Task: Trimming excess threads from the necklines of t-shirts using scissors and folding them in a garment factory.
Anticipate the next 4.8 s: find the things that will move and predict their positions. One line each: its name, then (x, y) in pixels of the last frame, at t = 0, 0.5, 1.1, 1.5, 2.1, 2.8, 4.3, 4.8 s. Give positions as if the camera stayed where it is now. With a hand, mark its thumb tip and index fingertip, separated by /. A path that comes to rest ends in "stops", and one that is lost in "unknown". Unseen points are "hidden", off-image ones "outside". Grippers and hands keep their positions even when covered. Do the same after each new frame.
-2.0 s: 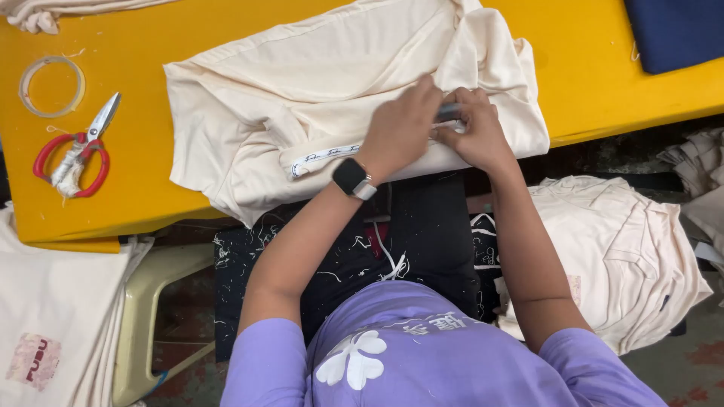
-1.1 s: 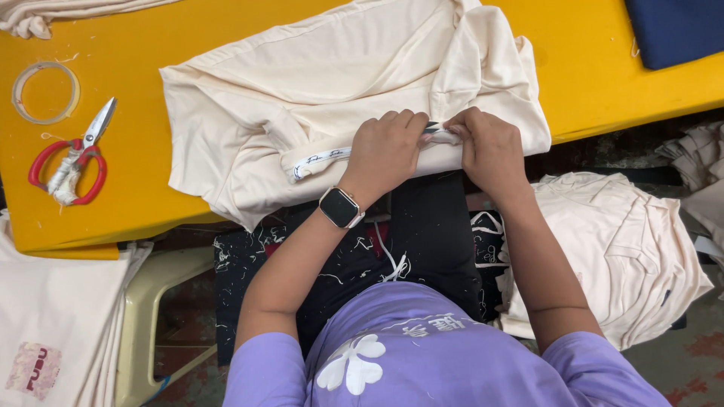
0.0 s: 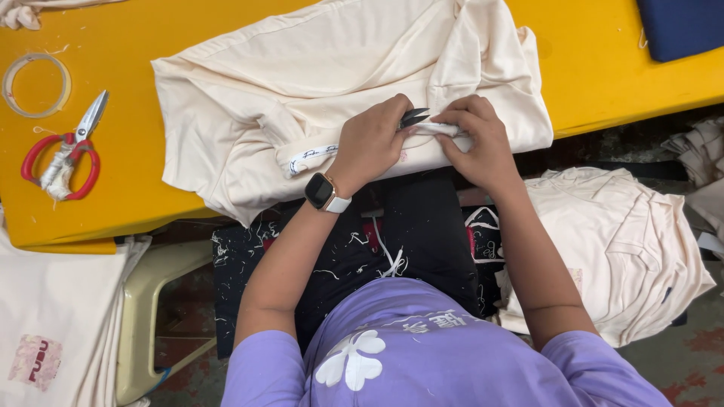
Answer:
small black thread snips: (408, 118) (410, 117) (425, 121) (427, 126) (426, 121) (326, 106) (357, 134) (363, 131)
left hand: (410, 127)/(408, 116) (423, 127)/(412, 118) (426, 125)/(423, 116) (427, 127)/(424, 121) (426, 125)/(422, 119) (328, 112)/(335, 115) (352, 139)/(348, 129) (357, 136)/(355, 129)
right hand: (439, 135)/(437, 120) (436, 135)/(438, 124) (439, 132)/(440, 122) (437, 135)/(438, 123) (437, 136)/(436, 123) (412, 148)/(429, 123) (383, 125)/(379, 122) (381, 123)/(379, 120)

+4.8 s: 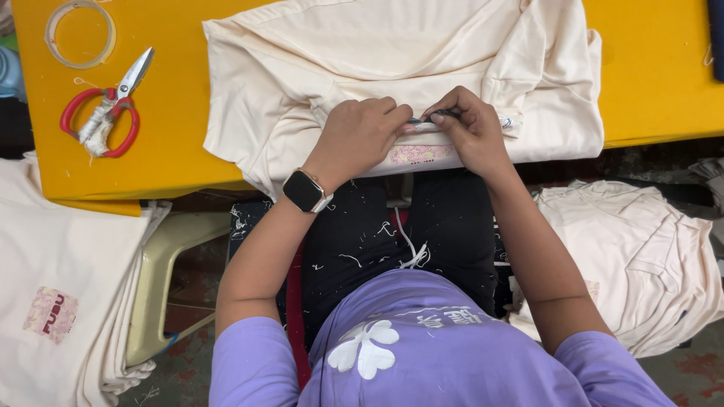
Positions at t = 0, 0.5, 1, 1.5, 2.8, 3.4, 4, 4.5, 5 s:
cream FUBU t-shirt: (402, 79) (406, 85) (408, 85) (435, 81) (417, 77) (400, 86) stops
small black thread snips: (411, 121) (190, 100) (179, 119) stops
left hand: (409, 125)/(405, 118) (188, 115)/(176, 92) (470, 182)/(477, 114) (471, 10)/outside (564, 68)/outside (449, 49)/(413, 58) (431, 109)/(422, 114) (439, 126)/(435, 127) (427, 106)/(430, 109)
right hand: (432, 114)/(430, 110) (518, 132)/(517, 91) (498, 152)/(502, 144) outside (635, 9)/(664, 16) (631, 6)/outside (449, 139)/(457, 110) (541, 62)/(535, 68) (446, 144)/(448, 147)

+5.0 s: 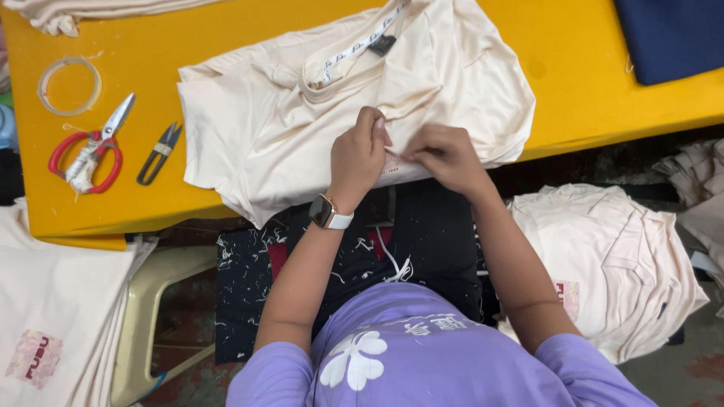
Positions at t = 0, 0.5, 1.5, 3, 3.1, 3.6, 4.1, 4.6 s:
red-handled scissors: (95, 147) (95, 147) (95, 147) (105, 137) (98, 141) (307, 184) (382, 198) (388, 195)
left hand: (379, 122)/(383, 125) (380, 116)/(370, 119) (330, 169)/(331, 131) (92, 162)/(82, 150) (84, 156)/(72, 150) (321, 212)/(317, 186) (373, 222)/(373, 203) (380, 218)/(381, 200)
right hand: (403, 156)/(404, 157) (437, 126)/(450, 132) (505, 158)/(494, 154) (429, 164)/(474, 83) (420, 160)/(455, 93) (427, 156)/(440, 145) (418, 170)/(441, 131) (414, 172)/(440, 133)

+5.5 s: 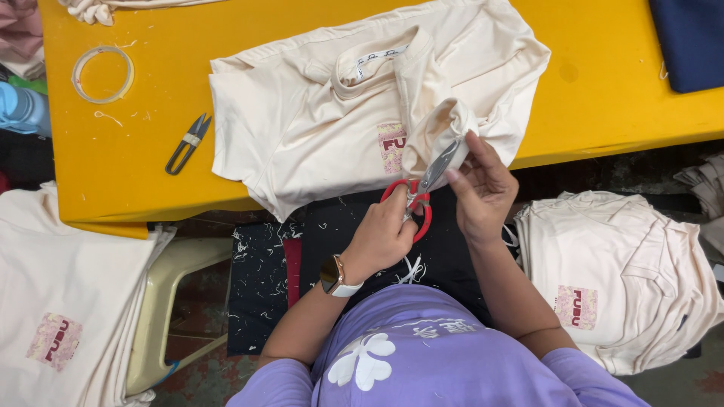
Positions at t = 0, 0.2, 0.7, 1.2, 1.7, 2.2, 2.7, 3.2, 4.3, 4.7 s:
red-handled scissors: (416, 194) (415, 197) (419, 196) (417, 201) (415, 203) (412, 203) (418, 199) (383, 176) (454, 73) (599, 19)
left hand: (408, 219)/(414, 204) (404, 222)/(410, 208) (409, 223)/(410, 203) (407, 228)/(411, 208) (403, 230)/(412, 207) (400, 229)/(409, 208) (407, 226)/(413, 208) (412, 192)/(401, 171) (460, 97)/(457, 61) (545, 49)/(587, 31)
right hand: (447, 171)/(474, 134) (457, 159)/(480, 126) (453, 168)/(484, 121) (456, 167)/(489, 126) (452, 173)/(486, 128) (447, 176)/(480, 132) (442, 180)/(473, 134) (438, 180)/(468, 127) (558, 160)/(546, 156) (579, 119)/(576, 88)

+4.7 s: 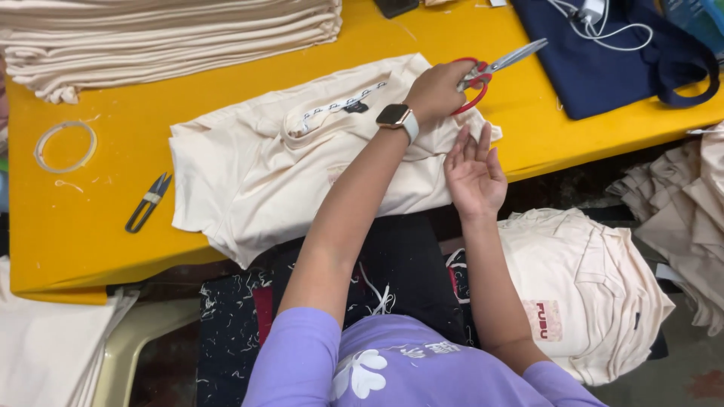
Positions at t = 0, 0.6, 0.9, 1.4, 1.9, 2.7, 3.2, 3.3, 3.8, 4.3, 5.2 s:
cream FUBU t-shirt: (328, 158) (337, 147) (331, 150) (327, 150) (324, 153) stops
red-handled scissors: (484, 72) (455, 136) (390, 146) (342, 214) (359, 231) (359, 242) (370, 239) stops
left hand: (455, 96)/(483, 81) (438, 152)/(453, 134) (394, 166)/(388, 145) (370, 218)/(359, 209) (383, 245)/(375, 222) (357, 265)/(357, 244) (363, 264)/(369, 239) (364, 263)/(369, 239) (364, 262)/(368, 240) (364, 264)/(372, 230) (369, 264)/(372, 242)
right hand: (494, 149)/(487, 125) (489, 173)/(480, 180) (506, 161)/(505, 147) (393, 200)/(409, 194) (390, 207)/(402, 175) (409, 208)/(419, 182) (399, 213)/(418, 175) (398, 214)/(418, 176) (399, 214)/(420, 175) (403, 210)/(424, 172) (394, 214)/(415, 176)

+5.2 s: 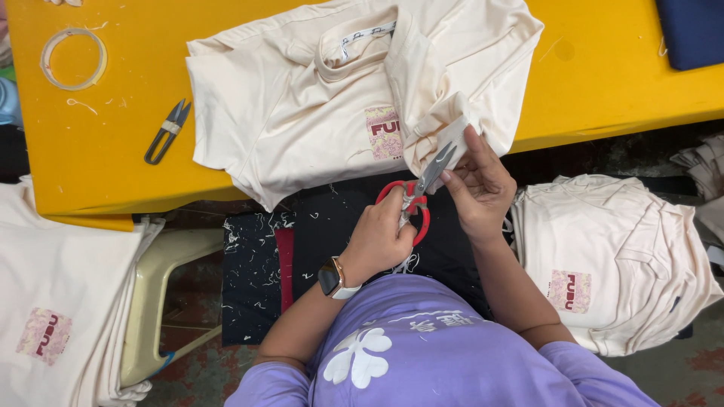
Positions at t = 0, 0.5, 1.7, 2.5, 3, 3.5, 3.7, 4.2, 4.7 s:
cream FUBU t-shirt: (362, 94) (366, 92) (395, 68) (396, 77) (399, 81) (402, 84) (398, 87) (399, 80) (406, 94)
red-handled scissors: (414, 197) (234, 142) (119, 137) stops
left hand: (404, 224)/(410, 200) (244, 168)/(219, 152) (268, 28)/outside (344, 45)/(351, 40) (367, 99)/(362, 79) (336, 179)/(333, 183) (351, 192)/(343, 179) (304, 175)/(306, 133) (320, 188)/(333, 149)
right hand: (441, 172)/(474, 129) (456, 157)/(457, 122) (301, 61)/(295, 31) (401, 158)/(383, 150) (411, 122)/(402, 120) (463, 133)/(477, 132) (464, 163)/(458, 170) (486, 139)/(464, 122) (500, 133)/(451, 117)

